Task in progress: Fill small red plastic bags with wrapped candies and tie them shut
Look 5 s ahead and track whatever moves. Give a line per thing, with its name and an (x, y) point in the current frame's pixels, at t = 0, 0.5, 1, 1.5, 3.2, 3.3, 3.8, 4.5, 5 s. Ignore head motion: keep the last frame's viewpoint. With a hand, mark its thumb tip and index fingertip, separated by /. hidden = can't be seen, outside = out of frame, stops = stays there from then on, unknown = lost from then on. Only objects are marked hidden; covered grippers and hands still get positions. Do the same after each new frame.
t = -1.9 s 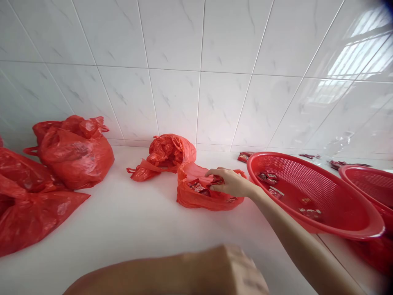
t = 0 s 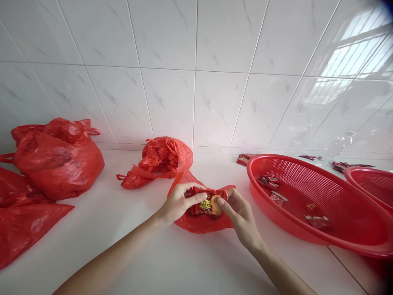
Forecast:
small red plastic bag of candies: (200, 213) (200, 213) (200, 213) (200, 213) (200, 213) (200, 213) (202, 210) (201, 195) (200, 193)
red and gold snack packet: (210, 202) (213, 199) (211, 198) (210, 197) (215, 206) (215, 204) (205, 206) (201, 202) (201, 202)
left hand: (209, 195)/(210, 195) (210, 197)/(212, 191) (207, 191)/(209, 182) (207, 193)/(210, 184) (216, 217)/(210, 219) (214, 211)/(209, 218) (188, 216)/(188, 213) (184, 211)/(192, 175) (183, 209)/(188, 180)
right hand: (220, 200)/(226, 206) (224, 198)/(223, 202) (211, 212)/(212, 212) (216, 206)/(213, 206) (226, 194)/(223, 201) (227, 194)/(223, 200) (217, 202)/(217, 198) (210, 215)/(215, 184) (211, 210)/(213, 184)

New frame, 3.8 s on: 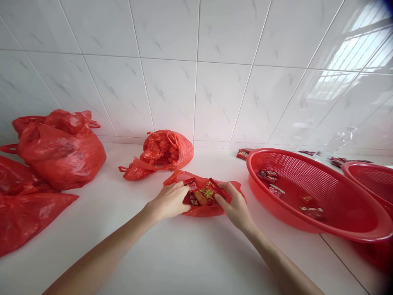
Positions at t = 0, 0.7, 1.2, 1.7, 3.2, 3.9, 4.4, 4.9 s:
small red plastic bag of candies: (203, 199) (202, 185) (201, 183) (197, 183) (193, 179) (181, 190) (187, 184) (194, 178)
left hand: (189, 206)/(189, 203) (185, 200)/(192, 166) (184, 198)/(189, 171) (187, 190)/(189, 189) (204, 156)/(198, 137) (189, 145)/(186, 132) (194, 150)/(192, 135) (193, 149)/(183, 126)
right hand: (216, 192)/(217, 189) (210, 205)/(215, 176) (211, 199)/(213, 176) (215, 189)/(208, 182) (200, 172)/(193, 137) (184, 170)/(185, 174) (191, 165)/(198, 173) (198, 155)/(204, 167)

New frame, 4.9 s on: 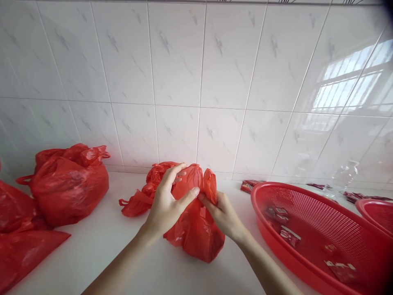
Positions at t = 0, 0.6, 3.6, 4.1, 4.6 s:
small red plastic bag of candies: (196, 221) (197, 221) (199, 233) stops
left hand: (196, 188)/(188, 165) (195, 187)/(195, 183) unknown
right hand: (201, 194)/(207, 206) (201, 199)/(209, 206) (210, 231)/(215, 236) (207, 247)/(209, 230) (206, 237)/(213, 234)

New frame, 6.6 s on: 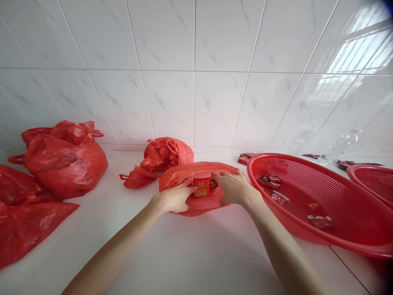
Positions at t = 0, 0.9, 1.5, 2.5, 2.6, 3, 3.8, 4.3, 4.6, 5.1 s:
small red plastic bag of candies: (198, 190) (198, 194) (196, 194) (197, 200) (196, 200) (192, 202) (187, 194) (196, 200) (205, 189) (206, 189)
red and gold snack packet: (201, 188) (196, 190) (198, 189) (195, 200) (195, 200) (195, 197) hidden hidden hidden hidden
left hand: (185, 208)/(197, 195) (191, 210)/(204, 205) (192, 213)/(203, 208) (177, 221)/(185, 216) unknown
right hand: (226, 202)/(216, 183) (224, 206)/(220, 196) (220, 205)/(219, 197) (231, 228)/(229, 221) (231, 225)/(228, 221) (236, 207)/(225, 206) (240, 159)/(233, 156) (232, 133)/(232, 128) (208, 144)/(206, 141) (206, 152)/(200, 143)

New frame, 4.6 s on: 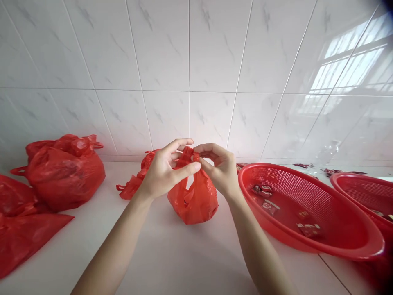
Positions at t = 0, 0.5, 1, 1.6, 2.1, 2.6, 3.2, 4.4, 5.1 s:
small red plastic bag of candies: (193, 195) (195, 195) (178, 196) (189, 184) (195, 185) (198, 187) (188, 185) stops
left hand: (201, 166)/(196, 144) (195, 161)/(193, 151) (179, 153)/(176, 145) (164, 152)/(162, 139) (174, 159)/(166, 139) (181, 176)/(183, 171) (169, 153)/(163, 165) (179, 165)/(175, 170) (175, 152)/(175, 158)
right hand: (196, 156)/(195, 153) (195, 162)/(190, 155) (181, 175)/(192, 182) (214, 151)/(214, 157) (216, 152)/(217, 158) (218, 151)/(218, 157) (215, 154)/(216, 156) (207, 161)/(207, 166) (217, 150)/(210, 154)

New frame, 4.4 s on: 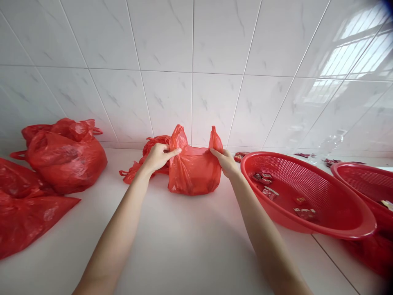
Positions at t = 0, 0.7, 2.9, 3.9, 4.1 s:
small red plastic bag of candies: (194, 170) (195, 170) (192, 191) (195, 189) (197, 189)
left hand: (182, 151)/(178, 157) (179, 137)/(179, 144) (197, 154)/(198, 136) (195, 155)/(192, 156) (202, 169)/(202, 168)
right hand: (210, 148)/(210, 153) (224, 135)/(215, 140) (185, 170)/(199, 173) (197, 149)/(199, 164) (199, 149)/(198, 161)

